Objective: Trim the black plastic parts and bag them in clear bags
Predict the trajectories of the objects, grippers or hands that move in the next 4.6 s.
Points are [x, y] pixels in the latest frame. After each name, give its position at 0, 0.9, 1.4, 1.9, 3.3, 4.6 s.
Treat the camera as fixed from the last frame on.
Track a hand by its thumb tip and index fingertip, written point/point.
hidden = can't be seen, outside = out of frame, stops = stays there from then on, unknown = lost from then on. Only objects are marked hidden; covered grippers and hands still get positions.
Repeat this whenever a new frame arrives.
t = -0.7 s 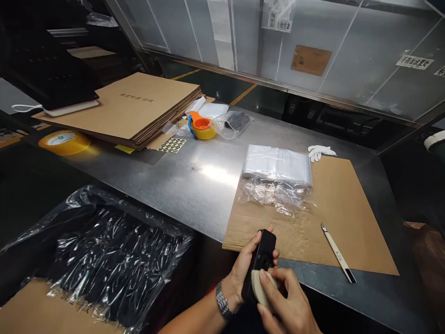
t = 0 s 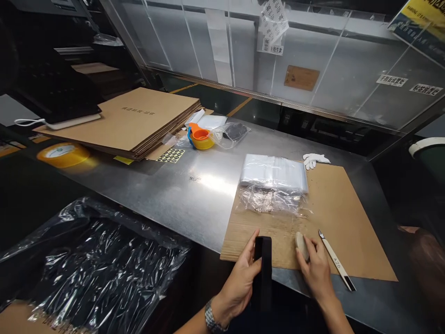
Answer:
black plastic housing: [262, 274] [272, 270] [271, 274] [263, 270] [248, 251] [247, 250]
utility knife: [337, 261] [337, 261] [337, 261] [337, 261] [267, 307] [267, 305]
left hand: [264, 251]/[258, 229] [270, 256]/[262, 234] [266, 252]/[274, 247] [256, 239]/[276, 250] [232, 229]/[246, 218] [231, 232]/[242, 218]
right hand: [299, 251]/[301, 236] [279, 270]/[275, 251] [280, 285]/[278, 259] [308, 262]/[305, 251] [262, 299]/[266, 331] [258, 300]/[267, 331]

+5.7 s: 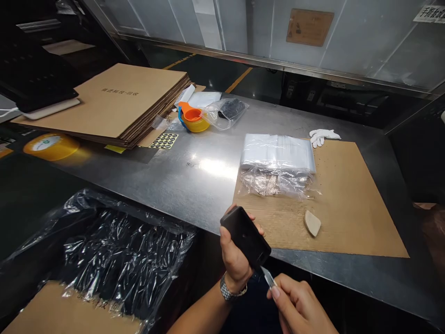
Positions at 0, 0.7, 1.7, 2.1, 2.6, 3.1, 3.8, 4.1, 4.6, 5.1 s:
black plastic housing: [245, 238] [231, 242] [240, 236] [245, 238] [247, 241] [250, 241] [251, 243] [250, 242] [252, 241] [254, 244]
utility knife: [276, 291] [269, 292] [273, 288] [297, 273] [294, 284] [296, 281] [296, 286] [297, 283] [295, 281] [289, 282]
left hand: [222, 226]/[237, 207] [201, 248]/[215, 215] [214, 233]/[225, 211] [225, 216]/[240, 205] [226, 219]/[242, 206] [232, 219]/[244, 206] [232, 231]/[244, 212] [233, 224]/[245, 208] [238, 218]/[249, 205] [241, 230]/[249, 210]
right hand: [269, 286]/[270, 308] [280, 289]/[268, 271] [289, 291]/[275, 269] [300, 282]/[287, 256] [291, 285]/[284, 261] [293, 284]/[285, 260] [294, 289]/[285, 265] [295, 284]/[285, 263] [296, 282]/[292, 287] [286, 275]/[288, 292]

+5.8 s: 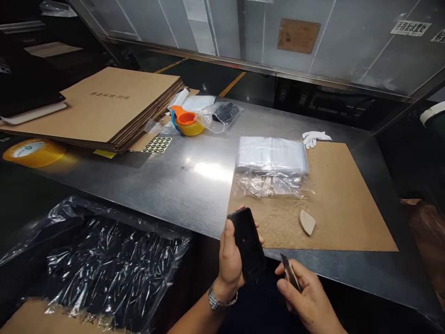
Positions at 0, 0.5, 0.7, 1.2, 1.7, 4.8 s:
black plastic housing: [248, 243] [247, 244] [247, 244] [250, 249] [254, 252] hidden
utility knife: [291, 276] [281, 294] [291, 274] [288, 262] [307, 246] hidden
right hand: [278, 278]/[274, 281] [273, 281]/[269, 279] [273, 271]/[273, 286] [289, 266]/[277, 258] [306, 247]/[300, 240] unknown

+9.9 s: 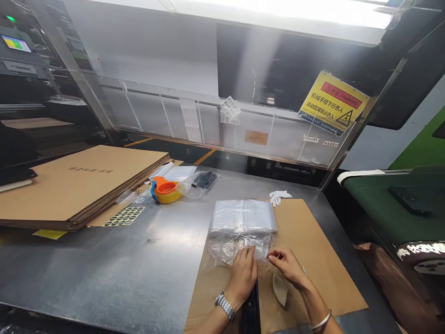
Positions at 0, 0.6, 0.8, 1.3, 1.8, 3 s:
black plastic housing: [250, 311] [250, 311] [250, 311] [250, 311] [250, 311] outside
clear plastic bag: [263, 252] [269, 292] [267, 283] [249, 283] [260, 284] [250, 296]
left hand: [254, 259]/[257, 246] [262, 289]/[265, 262] [259, 277]/[256, 284] [237, 270]/[237, 269] [245, 291]/[242, 304] [236, 307]/[241, 310]
right hand: [266, 256]/[268, 261] [268, 281]/[266, 288] [277, 267]/[269, 270] [260, 290]/[256, 292] [247, 304]/[252, 311] outside

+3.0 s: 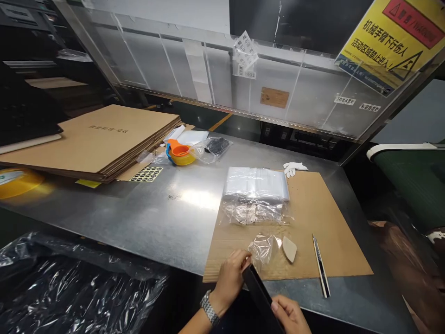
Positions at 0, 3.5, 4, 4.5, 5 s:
beige sanding block: [289, 249] hidden hidden [290, 246] [262, 288]
black plastic housing: outside outside [321, 211] [254, 263] [251, 291]
right hand: [272, 300]/[273, 322] outside [317, 225]/[326, 211] [284, 250]/[289, 238] [271, 307]/[265, 272]

